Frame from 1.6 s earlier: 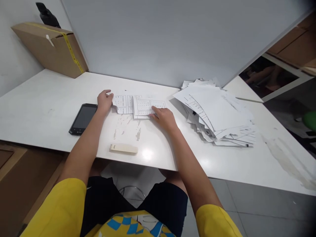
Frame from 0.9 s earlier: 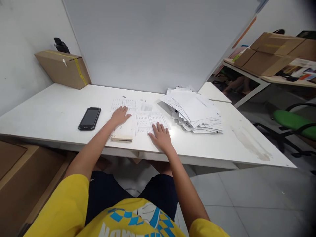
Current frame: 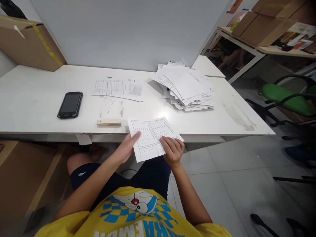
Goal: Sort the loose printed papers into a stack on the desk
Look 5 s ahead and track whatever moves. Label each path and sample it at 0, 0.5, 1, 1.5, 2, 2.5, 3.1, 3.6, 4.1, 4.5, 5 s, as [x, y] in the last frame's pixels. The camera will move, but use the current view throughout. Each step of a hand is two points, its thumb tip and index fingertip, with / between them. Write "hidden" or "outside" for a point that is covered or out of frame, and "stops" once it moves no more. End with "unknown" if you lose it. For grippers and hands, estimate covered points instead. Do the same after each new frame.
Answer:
printed sheets with two number grids: [153, 137] [155, 108] [153, 126] [147, 139] [145, 140] [144, 139] [154, 124] [177, 82] stops
cream stapler: [110, 122] [110, 122] [110, 122] [110, 122] [110, 122] [110, 125] [108, 125] [103, 127] stops
left hand: [139, 129]/[147, 128] [141, 110]/[140, 104] [137, 126]/[128, 111] [124, 142]/[127, 134] [122, 141]/[124, 132] [112, 128]/[124, 122] [116, 128]/[123, 123] stops
right hand: [163, 143]/[157, 139] [173, 111]/[179, 99] [170, 125]/[170, 119] [167, 139]/[169, 132] [164, 139]/[166, 132] [163, 138]/[165, 131] [174, 125]/[179, 116] [185, 84]/[192, 76] [127, 100]/[130, 91] [131, 99]/[133, 92] [131, 100]/[128, 99]

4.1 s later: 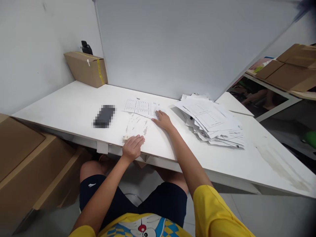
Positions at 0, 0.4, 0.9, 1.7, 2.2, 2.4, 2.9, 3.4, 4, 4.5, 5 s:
printed sheets with four boxed grids: [138, 106] [139, 110] [137, 107] [138, 105] [141, 108] [146, 108] [177, 144] [174, 150] [170, 160] stops
left hand: [139, 144]/[146, 140] [138, 145]/[146, 139] [138, 144]/[145, 138] [138, 145]/[146, 138] [138, 146]/[145, 139] [139, 146]/[145, 138] [146, 155]/[151, 150] [180, 170]/[185, 171] [161, 160]/[167, 156] [169, 168]/[170, 156] [168, 169]/[170, 156]
right hand: [152, 119]/[156, 111] [156, 118]/[158, 113] [156, 119]/[153, 118] [155, 118]/[150, 115] [152, 116]/[150, 117] [159, 113]/[158, 116] [185, 164]/[190, 170] [193, 174]/[187, 164] [199, 186]/[187, 181] [201, 174]/[201, 163] [197, 173]/[199, 162]

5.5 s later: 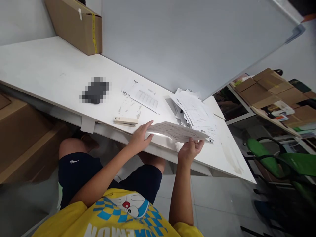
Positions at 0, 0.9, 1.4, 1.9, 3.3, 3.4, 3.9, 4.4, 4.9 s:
printed sheets with four boxed grids: [177, 132] [160, 143] [152, 142] [151, 141] [202, 111] [198, 112] [195, 111] stops
printed sheets with shaded table: [146, 99] [146, 99] [146, 99] [146, 99] [146, 99] [146, 99] [146, 100] [157, 127] [165, 136]
left hand: [151, 134]/[153, 122] [144, 143]/[141, 131] [132, 143]/[134, 134] [140, 134]/[138, 120] [133, 116]/[131, 116] [133, 116]/[130, 117] [132, 117]/[130, 118] [134, 116]/[133, 114] [148, 126]/[145, 121]
right hand: [190, 139]/[198, 135] [180, 146]/[182, 141] [171, 144]/[172, 139] [170, 143]/[171, 137] [213, 120]/[215, 119] [210, 120]/[217, 123] [150, 114]/[152, 107] [161, 148]/[162, 137] [171, 158]/[168, 148]

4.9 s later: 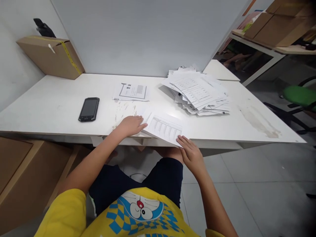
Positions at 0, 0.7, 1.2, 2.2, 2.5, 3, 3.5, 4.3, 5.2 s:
printed sheets with shaded table: [164, 130] [187, 133] [176, 131] [158, 146] [157, 145] [179, 122] [169, 119] [153, 144] [155, 141]
printed text form sheets: hidden [164, 137] [125, 74] [129, 97] stops
left hand: [146, 125]/[143, 120] [156, 139]/[156, 133] [118, 81]/[119, 84] [143, 141]/[151, 142] [151, 146]/[152, 144] [152, 129]/[158, 127] [150, 125]/[153, 118] [128, 142]/[128, 134] [130, 137]/[132, 124]
right hand: [181, 147]/[174, 138] [208, 153]/[201, 142] [195, 154]/[192, 144] [186, 151]/[176, 147] [176, 156]/[173, 143] [193, 132]/[191, 123] [182, 125]/[182, 124] [174, 142]/[177, 134] [173, 141]/[179, 132]

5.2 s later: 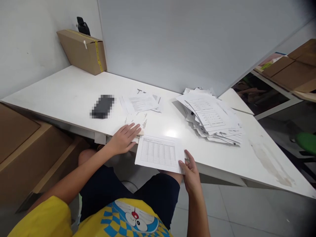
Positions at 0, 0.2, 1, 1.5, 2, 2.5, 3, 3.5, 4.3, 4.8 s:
printed sheets with shaded table: [159, 153] [159, 156] [161, 156] [172, 151] [202, 108] [204, 110] stops
printed text form sheets: [143, 103] [143, 103] [143, 103] [143, 103] [143, 103] [143, 103] [147, 104] [159, 106] [167, 131] [167, 134]
left hand: [136, 142]/[142, 130] [135, 143]/[140, 134] [136, 136]/[142, 132] [137, 137]/[140, 128] [136, 135]/[140, 127] [137, 136]/[141, 127] [137, 136]/[140, 127] [136, 136]/[140, 126] [138, 140]/[140, 132] [137, 142]/[143, 133]
right hand: [179, 159]/[185, 150] [180, 160]/[185, 151] [183, 160]/[186, 149] [192, 158]/[199, 146] [216, 123]/[225, 118] [194, 114]/[202, 107] [155, 109]/[161, 106] [170, 109]/[171, 106] [180, 144]/[185, 149] [174, 144]/[181, 142]

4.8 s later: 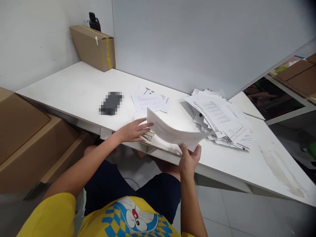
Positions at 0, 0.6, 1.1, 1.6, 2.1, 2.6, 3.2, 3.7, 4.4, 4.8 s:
printed text form sheets: [175, 134] [170, 129] [172, 129] [168, 122] [171, 127] [187, 124] [180, 152] [176, 157] [176, 156] [189, 154]
cream stapler: [145, 134] [143, 134] [144, 138] [143, 139] [143, 142] [144, 140] [144, 132] stops
left hand: [144, 140]/[151, 131] [144, 140]/[149, 132] [144, 141]/[149, 134] [144, 142]/[148, 137] [144, 143]/[149, 139] [144, 143]/[150, 135] [145, 137]/[148, 128] stops
right hand: [182, 144]/[189, 143] [180, 142]/[185, 143] [182, 144]/[186, 143] [181, 135]/[186, 130] [183, 134]/[185, 127] [194, 136]/[197, 133] [195, 162]/[193, 154] [194, 165]/[192, 154] [194, 165]/[191, 154] [206, 165]/[206, 154]

